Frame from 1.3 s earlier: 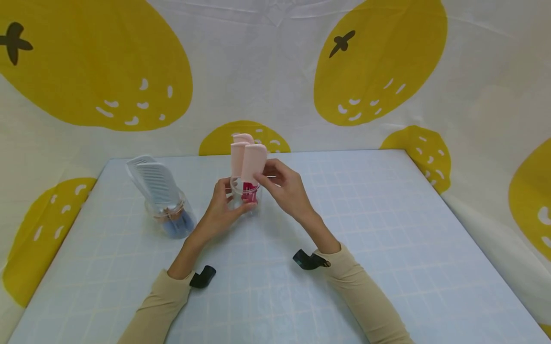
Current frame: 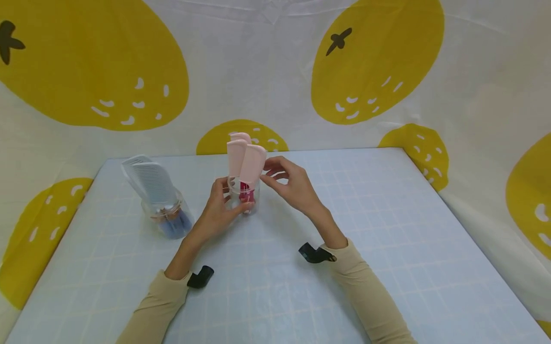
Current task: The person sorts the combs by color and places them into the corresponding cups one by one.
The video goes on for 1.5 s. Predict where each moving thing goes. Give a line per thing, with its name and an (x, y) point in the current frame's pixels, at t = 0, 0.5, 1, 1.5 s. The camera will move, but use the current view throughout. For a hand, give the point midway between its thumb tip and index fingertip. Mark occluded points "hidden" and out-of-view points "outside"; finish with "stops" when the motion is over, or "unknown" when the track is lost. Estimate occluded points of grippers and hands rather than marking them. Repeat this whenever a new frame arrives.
left hand: (240, 191) (240, 192) (231, 203) unknown
right hand: (260, 172) (269, 172) (285, 177) unknown

